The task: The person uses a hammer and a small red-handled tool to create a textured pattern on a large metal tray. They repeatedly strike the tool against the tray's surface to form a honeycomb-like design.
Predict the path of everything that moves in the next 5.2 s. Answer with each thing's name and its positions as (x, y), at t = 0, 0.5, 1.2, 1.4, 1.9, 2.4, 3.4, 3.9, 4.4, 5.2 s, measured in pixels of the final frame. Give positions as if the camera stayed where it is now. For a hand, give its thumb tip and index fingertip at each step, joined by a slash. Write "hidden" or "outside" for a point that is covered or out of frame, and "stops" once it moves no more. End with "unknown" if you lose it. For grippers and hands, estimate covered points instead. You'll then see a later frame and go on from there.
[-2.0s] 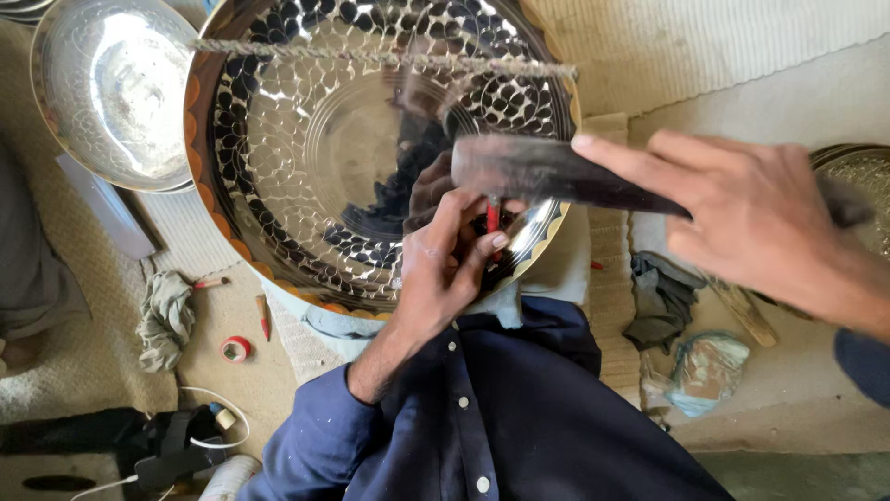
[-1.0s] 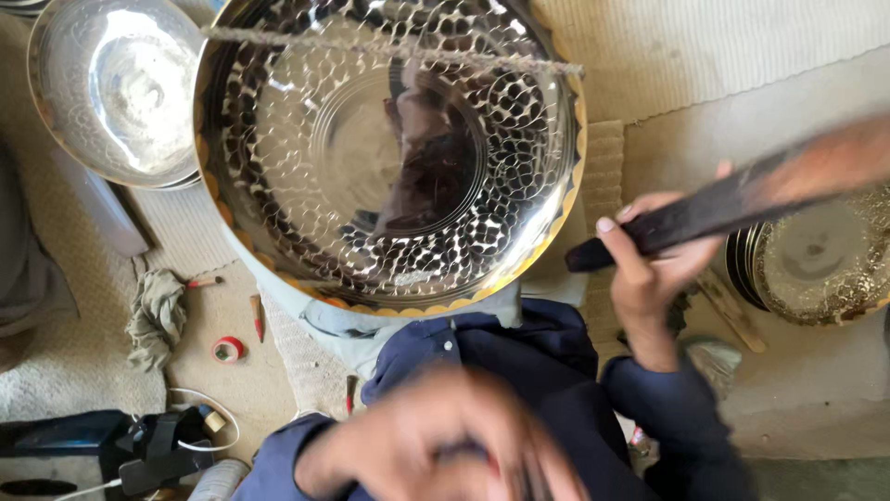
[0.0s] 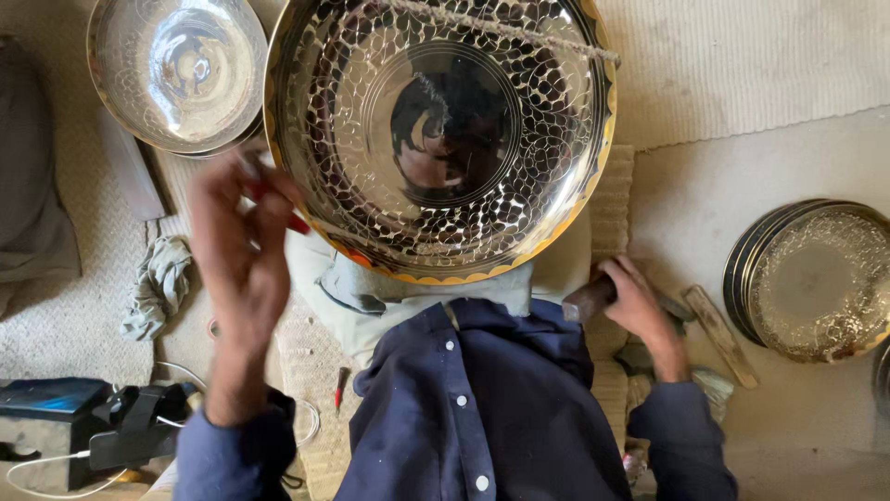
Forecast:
large patterned metal tray: (441, 111) (447, 123) (456, 106) (457, 110) (460, 107) (447, 111) stops
dark wooden paddle hammer: (598, 294) (592, 292) (592, 292) (592, 292) (592, 292) (592, 292) (592, 292) (610, 286) (644, 286) (689, 217)
small red-handled chisel: (278, 203) hidden hidden hidden hidden (278, 35) (285, 14) (352, 98) (447, 195) (420, 181)
left hand: (280, 196)/(267, 160) (305, 18)/(297, 34) (307, 29)/(305, 24) (309, 33)/(306, 32) (313, 15)/(306, 21) (296, 33)/(296, 9) (312, 15)/(292, 1) (336, 122)/(350, 86) (453, 228)/(460, 180) (435, 211)/(429, 164)
right hand: (607, 296)/(601, 262) (574, 139)/(591, 102) (612, 173)/(606, 152) (649, 121)/(636, 122) (629, 104)/(639, 145) (589, 196)/(584, 220) (600, 177)/(616, 207) (633, 263)/(629, 244) (632, 290)/(638, 261) (594, 271)/(625, 243)

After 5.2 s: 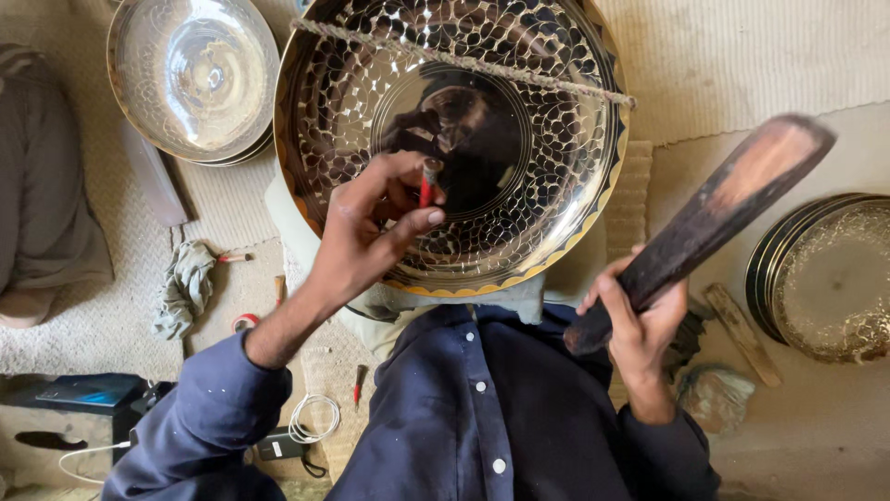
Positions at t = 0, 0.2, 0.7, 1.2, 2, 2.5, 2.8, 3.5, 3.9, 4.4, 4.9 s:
large patterned metal tray: (451, 128) (458, 128) (480, 122) (471, 126) stops
dark wooden paddle hammer: (702, 230) (705, 165) (700, 152) (671, 181) (674, 244) (700, 218) (618, 220) (584, 232) (548, 246) (551, 245) (637, 258)
small red-handled chisel: (427, 188) (443, 198) (458, 189) (429, 179) (470, 232) (473, 233) (478, 235) (480, 241) (482, 242) (481, 242) (498, 249)
left hand: (442, 217)/(436, 170) (446, 218)/(446, 183) (450, 203)/(459, 173) (432, 189)/(433, 163) (459, 261)/(477, 208) (465, 262)/(484, 211) (468, 259)/(493, 208) (466, 260)/(498, 215) (466, 261)/(498, 216) (466, 259)/(495, 217) (485, 266)/(523, 232)
right hand: (605, 276)/(637, 248) (598, 230)/(638, 206) (597, 218)/(640, 194) (571, 240)/(608, 214) (628, 339)/(636, 288) (634, 326)/(671, 240) (595, 300)/(617, 221) (590, 303)/(609, 227) (590, 293)/(605, 241) (579, 309)/(601, 238) (601, 331)/(640, 258)

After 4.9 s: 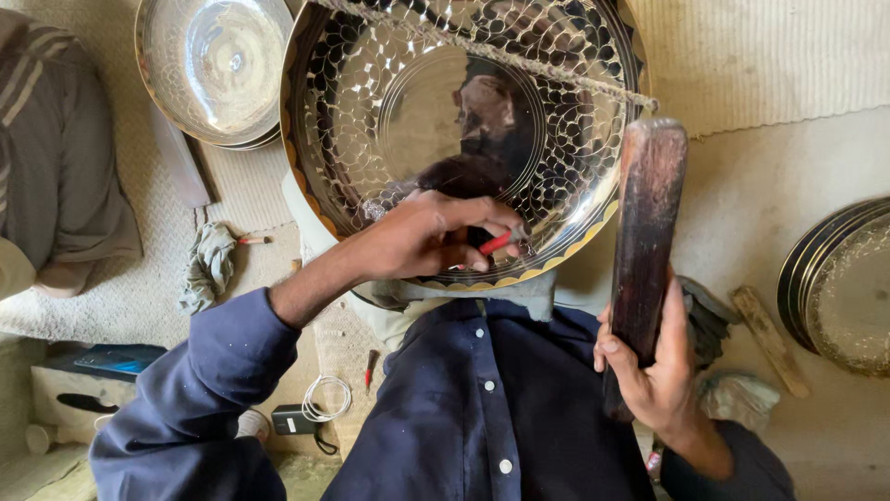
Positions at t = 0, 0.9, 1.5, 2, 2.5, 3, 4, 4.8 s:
dark wooden paddle hammer: (644, 257) (644, 270) (596, 268) (562, 261) (579, 254) (603, 263) (741, 267) (628, 236)
small red-handled chisel: (499, 242) (502, 248) (505, 246) (499, 251) (502, 255) (502, 262) (503, 236) (510, 233)
left hand: (486, 259)/(524, 225) (485, 261)/(532, 228) (477, 250)/(536, 225) (480, 258)/(532, 231) (458, 262)/(527, 238) (465, 263)/(527, 242) (490, 256)/(527, 216) (493, 256)/(532, 216)
right hand: (606, 332)/(654, 255) (584, 341)/(647, 271) (591, 335)/(640, 271) (589, 333)/(637, 270) (590, 331)/(631, 271) (590, 339)/(633, 275) (630, 307)/(720, 285) (614, 300)/(649, 238)

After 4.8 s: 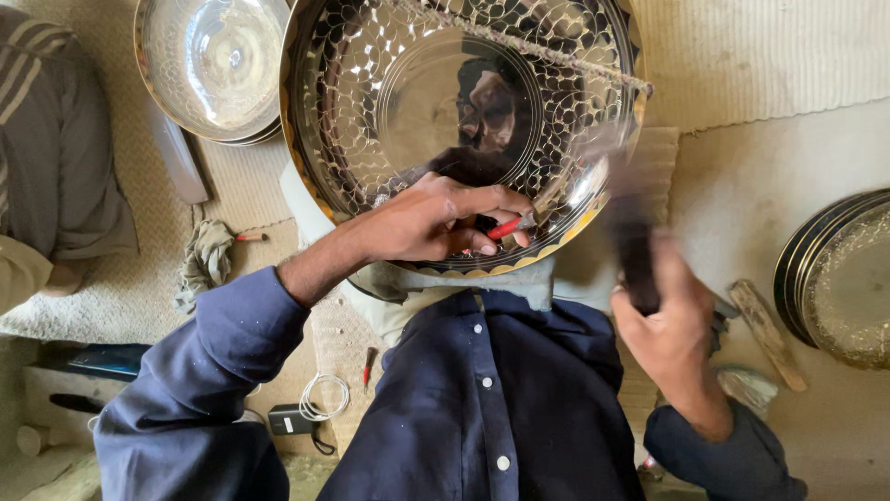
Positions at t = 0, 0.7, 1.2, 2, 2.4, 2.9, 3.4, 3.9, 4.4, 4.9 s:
dark wooden paddle hammer: (629, 230) (625, 219) (577, 238) (720, 237) (628, 239) (582, 239) (625, 226) (585, 235) (635, 226) (611, 230)
right hand: (615, 295)/(649, 232) (619, 285)/(640, 219) (625, 282)/(649, 216) (623, 290)/(710, 245) (616, 294)/(643, 240) (616, 287)/(648, 222) (623, 288)/(658, 223) (618, 286)/(654, 216) (619, 284)/(659, 220) (617, 289)/(662, 219)

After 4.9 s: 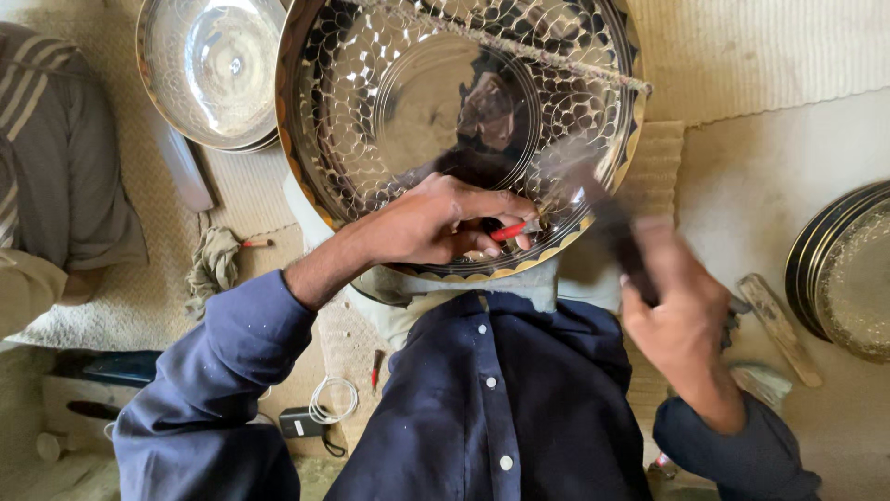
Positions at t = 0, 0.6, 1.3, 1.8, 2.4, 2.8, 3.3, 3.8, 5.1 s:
dark wooden paddle hammer: (612, 225) (608, 227) (589, 221) (584, 230) (616, 205) (641, 201) (769, 194) (782, 275) (573, 187)
small red-handled chisel: (512, 231) (512, 230) (510, 225) (509, 223) (488, 174) (490, 178) (490, 189) (492, 199) (498, 200)
left hand: (494, 251)/(536, 212) (487, 243)/(538, 210) (493, 245)/(534, 205) (494, 243)/(527, 206) (489, 198)/(505, 161) (486, 208)/(501, 156) (484, 215)/(502, 164) (490, 222)/(507, 174) (494, 225)/(513, 179)
right hand: (620, 285)/(663, 214) (624, 282)/(646, 216) (619, 277)/(660, 204) (617, 277)/(645, 218) (594, 260)/(648, 204) (578, 256)/(622, 237) (629, 253)/(686, 232) (704, 261)/(868, 251) (617, 236)/(646, 161)

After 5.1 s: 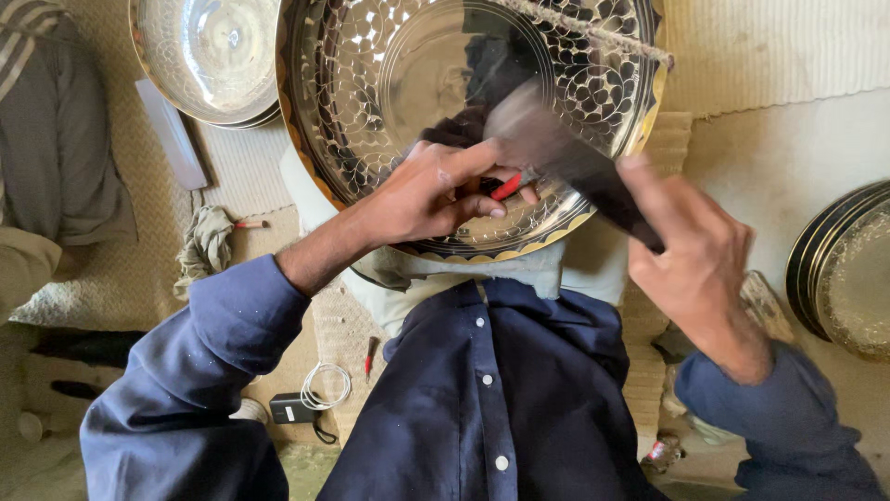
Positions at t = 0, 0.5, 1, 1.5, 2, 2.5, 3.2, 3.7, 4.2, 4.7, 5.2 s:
dark wooden paddle hammer: (587, 174) (592, 174) (614, 168) (642, 161) (594, 169) (720, 169) (578, 162) (591, 164) (758, 127) (667, 123) (691, 108)
right hand: (630, 227)/(667, 149) (634, 223)/(670, 149) (644, 227)/(664, 152) (644, 225)/(668, 154) (640, 229)/(654, 164) (623, 238)/(711, 205) (633, 219)/(690, 139) (642, 224)/(668, 144) (662, 226)/(783, 162) (645, 214)/(682, 139) (643, 212)/(697, 125)

